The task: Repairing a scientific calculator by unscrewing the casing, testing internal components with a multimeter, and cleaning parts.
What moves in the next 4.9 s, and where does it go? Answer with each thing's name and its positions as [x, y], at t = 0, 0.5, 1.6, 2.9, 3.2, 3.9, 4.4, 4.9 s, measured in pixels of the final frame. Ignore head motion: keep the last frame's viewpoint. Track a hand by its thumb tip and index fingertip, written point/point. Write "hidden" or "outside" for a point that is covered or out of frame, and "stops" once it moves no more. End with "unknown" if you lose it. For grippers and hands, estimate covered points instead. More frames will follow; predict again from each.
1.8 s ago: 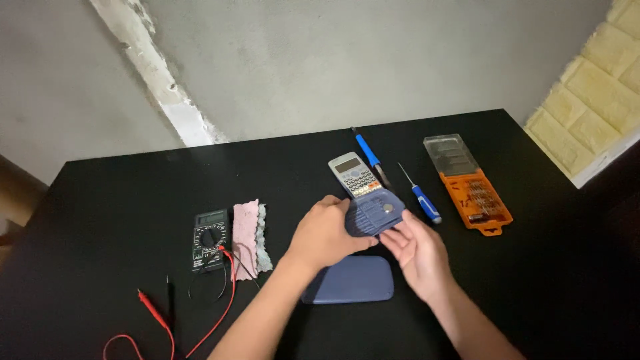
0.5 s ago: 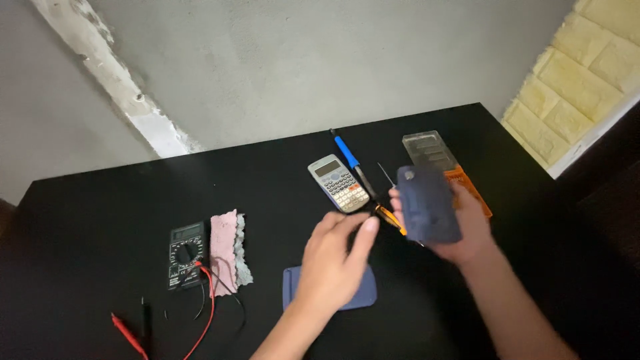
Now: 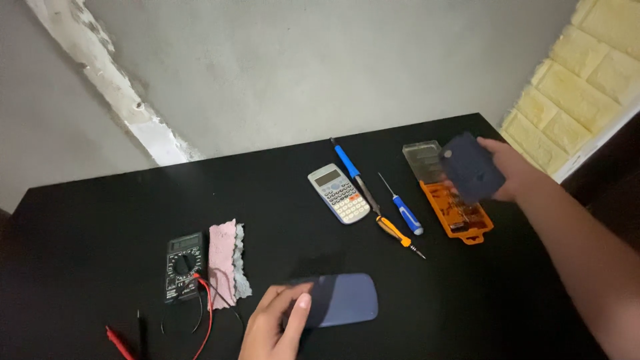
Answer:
blue calculator cover with printed label: [472, 168] [467, 159] [448, 156] [343, 269] [337, 254] [318, 251] [309, 255] [309, 255]
silver coin battery: [448, 153] hidden hidden [416, 176] stops
pink and gray cleaning cloth: [227, 264] [227, 264] [227, 264] [227, 264] [227, 264] [264, 246] [321, 279] [289, 299]
left hand: [305, 298]/[312, 294] [293, 306]/[293, 300] [301, 322]/[293, 306] [301, 286]/[312, 278] [266, 275]/[266, 260] [250, 266]/[251, 261] [312, 302]/[304, 266] [315, 338]/[279, 253]
right hand: [482, 138]/[454, 155] [462, 130]/[455, 148] [433, 169]/[446, 154] [379, 257]/[356, 231] [369, 255]/[359, 235] [343, 251]/[348, 228] [341, 277]/[326, 261] [324, 330]/[299, 305]

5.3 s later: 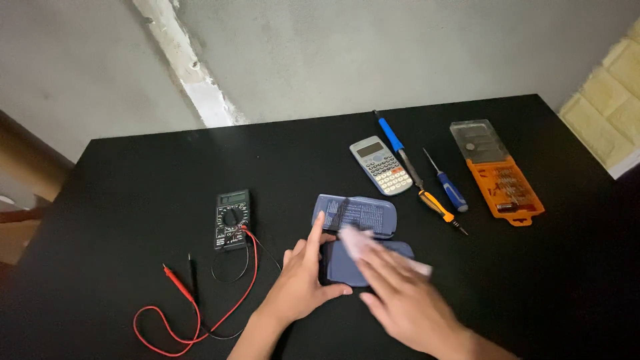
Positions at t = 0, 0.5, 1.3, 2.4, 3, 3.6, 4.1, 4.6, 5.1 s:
pink and gray cleaning cloth: [368, 247] [398, 243] [395, 244] [360, 248] [374, 238] [354, 272] [352, 247] [378, 266] [346, 244]
left hand: [347, 296]/[321, 213] [346, 295]/[321, 215] [348, 297]/[318, 209] [347, 295]/[316, 209] [348, 295]/[306, 208] [347, 290]/[317, 209] [345, 289]/[313, 212] [347, 295]/[316, 211] [340, 283]/[316, 212]
right hand: [363, 296]/[359, 260] [401, 282]/[390, 252] [397, 285]/[388, 252] [369, 292]/[349, 258] [388, 276]/[372, 247] [352, 310]/[332, 279] [344, 281]/[341, 258] [394, 298]/[378, 277] [328, 277]/[330, 274]

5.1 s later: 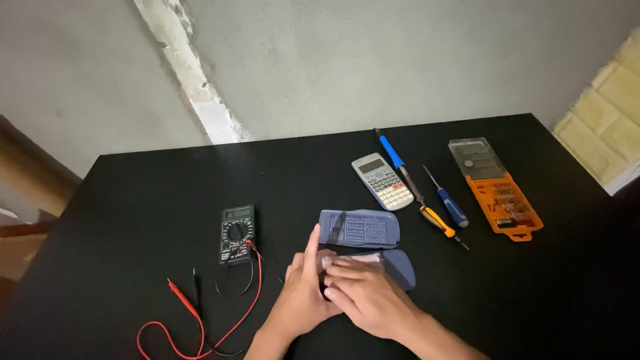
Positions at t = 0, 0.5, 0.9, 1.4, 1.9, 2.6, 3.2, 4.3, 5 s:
scientific calculator with blue back: [371, 270] [369, 277] [369, 274] [341, 261] [345, 275] [333, 273] [331, 275] [342, 285] [348, 294]
pink and gray cleaning cloth: [348, 260] [371, 256] [386, 254] [407, 280] [361, 250] [398, 336] [383, 329] [382, 281] [385, 298]
left hand: [342, 301]/[317, 229] [349, 311]/[315, 228] [351, 289]/[349, 263] [271, 253]/[307, 220] [282, 247]/[336, 222] [271, 240]/[327, 216] [270, 239]/[329, 216] [296, 243]/[352, 228] [316, 248]/[351, 238]
right hand: [331, 294]/[332, 291] [380, 291]/[368, 265] [415, 286]/[399, 257] [392, 270]/[385, 258] [376, 279]/[368, 264] [391, 306]/[384, 290] [388, 320]/[378, 292] [368, 301]/[349, 282] unknown

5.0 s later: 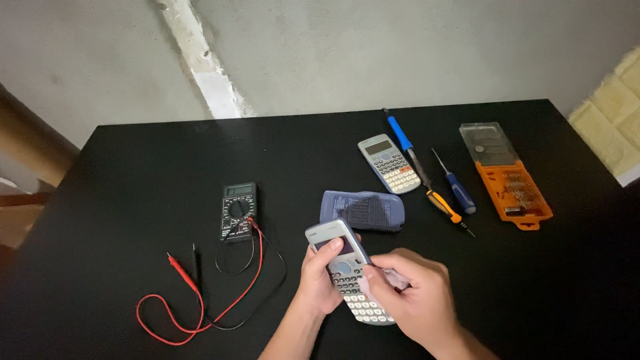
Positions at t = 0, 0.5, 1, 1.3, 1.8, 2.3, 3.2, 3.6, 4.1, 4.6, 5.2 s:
scientific calculator with blue back: [350, 272] [346, 256] [343, 251] [343, 250] [343, 251] [356, 240] [348, 241] [343, 238] [348, 242] stops
pink and gray cleaning cloth: [385, 281] [387, 291] [387, 290] [366, 312] [358, 322] [384, 316] [399, 281] stops
blue-handled screwdriver: [457, 188] [457, 188] [457, 188] [457, 188] [457, 188] [457, 188] [458, 187] [506, 161] [416, 224] stops
left hand: [319, 226]/[355, 218] [322, 220]/[352, 211] [303, 221]/[365, 219] [306, 222]/[355, 209] [303, 225]/[349, 208] [346, 235]/[347, 216] [347, 241]/[342, 225] [348, 243]/[341, 227] [354, 244]/[348, 230] stops

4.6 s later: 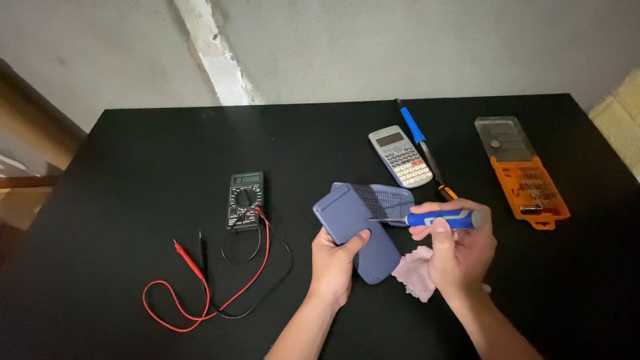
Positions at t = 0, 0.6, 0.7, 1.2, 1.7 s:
blue-handled screwdriver: [431, 219] [427, 220] [423, 221] [394, 207] [396, 211]
right hand: [435, 220]/[447, 205] [428, 221]/[448, 202] [418, 217]/[452, 194] [405, 211]/[406, 186] [403, 212]/[410, 190]

